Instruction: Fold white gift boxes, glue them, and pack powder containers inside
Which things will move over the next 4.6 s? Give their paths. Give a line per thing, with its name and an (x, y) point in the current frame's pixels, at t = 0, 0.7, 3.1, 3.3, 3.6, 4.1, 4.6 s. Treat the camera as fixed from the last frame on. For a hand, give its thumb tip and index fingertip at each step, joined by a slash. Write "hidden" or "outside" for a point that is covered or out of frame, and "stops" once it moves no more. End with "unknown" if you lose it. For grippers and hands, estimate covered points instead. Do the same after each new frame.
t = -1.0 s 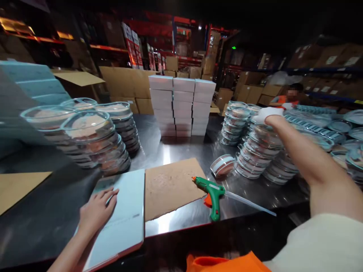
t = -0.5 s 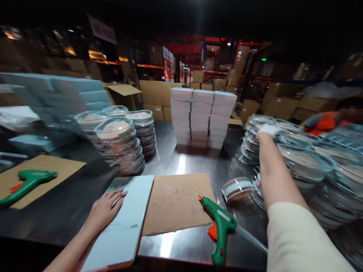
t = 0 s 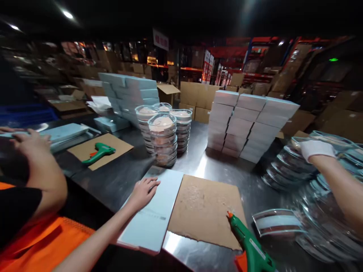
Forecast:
white gift box: (153, 208) (153, 208) (149, 223) outside outside outside outside
stack of clear powder containers: (289, 165) (190, 139) (186, 153) stops
left hand: (155, 186)/(160, 183) (154, 184)/(160, 182) (131, 224)/(126, 213) outside outside unknown
right hand: (284, 133)/(287, 143) (197, 128)/(200, 125) outside outside outside outside outside

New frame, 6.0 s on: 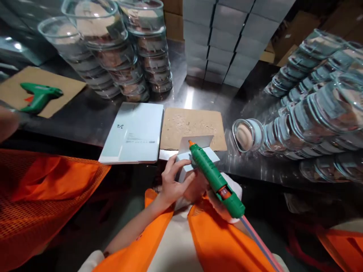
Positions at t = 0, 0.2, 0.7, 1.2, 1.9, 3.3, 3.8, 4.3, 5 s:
green hot glue gun: hidden (209, 177) (229, 168) (228, 150) stops
white gift box: (195, 168) (194, 168) (194, 172) (189, 175) (190, 185) hidden (195, 158) (201, 154) (198, 159)
clear round powder container: (247, 135) (247, 135) (247, 135) (247, 135) (247, 135) (269, 110) (233, 136) (200, 160) hidden
left hand: (192, 171)/(189, 164) (191, 173)/(189, 165) (188, 173)/(184, 165) (179, 174)/(175, 166) (181, 176)/(179, 171) unknown

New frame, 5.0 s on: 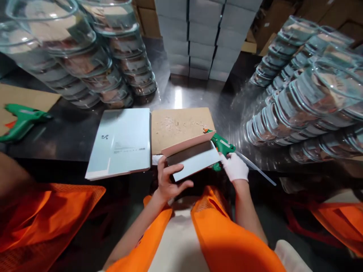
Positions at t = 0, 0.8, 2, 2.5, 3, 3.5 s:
green hot glue gun: (222, 147) (216, 167) (227, 145) stops
white gift box: (192, 159) (184, 175) (179, 180) (191, 188) (186, 185) (172, 169)
left hand: (190, 183)/(180, 167) (186, 168)/(182, 163) (176, 173)/(171, 167) (181, 175)/(172, 164) (179, 172)/(177, 171) unknown
right hand: (220, 154)/(226, 159) (207, 182)/(209, 180) (229, 147)/(231, 158) (211, 155)/(201, 152) (204, 170)/(202, 162) (197, 184)/(191, 186)

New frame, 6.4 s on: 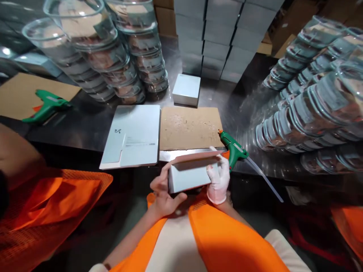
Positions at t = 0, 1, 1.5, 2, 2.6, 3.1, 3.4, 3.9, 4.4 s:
green hot glue gun: (233, 148) (234, 149) (227, 155) (220, 160) (229, 145) (231, 147) stops
white gift box: (193, 173) (188, 174) (188, 174) (189, 171) (191, 174) (191, 183) (189, 184) (189, 161) (195, 171)
left hand: (183, 192)/(176, 179) (181, 167)/(176, 160) (188, 166)/(184, 157) (184, 168)/(180, 160) (181, 171)/(178, 161) (177, 173)/(169, 157) (177, 172)/(178, 169) (162, 156)/(158, 151) (184, 176)/(179, 153)

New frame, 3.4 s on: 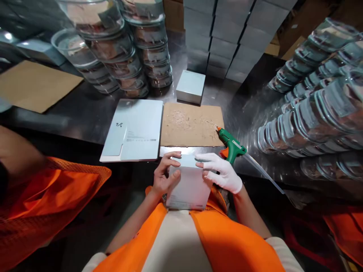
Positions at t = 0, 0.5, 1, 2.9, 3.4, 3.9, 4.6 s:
white gift box: (189, 182) (190, 159) (196, 170) (331, 149) (229, 142) (195, 147) (191, 151)
clear round powder container: hidden hidden hidden hidden (349, 98) (192, 149) hidden
left hand: (177, 170)/(178, 166) (162, 153)/(159, 148) (183, 174)/(180, 151) (319, 151)/(304, 126) (226, 184)/(212, 131) (180, 168)/(178, 147) (185, 178)/(176, 157)
right hand: (201, 173)/(193, 165) (218, 189)/(216, 189) (267, 144)/(263, 136) unknown

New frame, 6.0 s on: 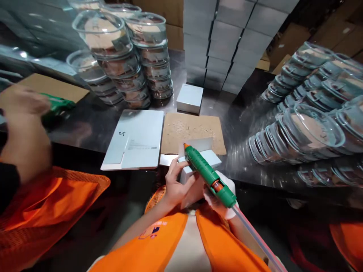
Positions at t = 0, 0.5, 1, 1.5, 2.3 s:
green hot glue gun: (209, 175) (233, 166) (231, 160) (229, 151) (229, 151)
white gift box: (196, 172) (195, 175) (193, 177) (194, 185) (192, 179)
left hand: (195, 172)/(192, 165) (189, 173)/(185, 166) (185, 171)/(181, 165) (182, 169)/(176, 157) (178, 161)/(178, 160)
right hand: (202, 186)/(208, 187) (223, 176)/(223, 176) unknown

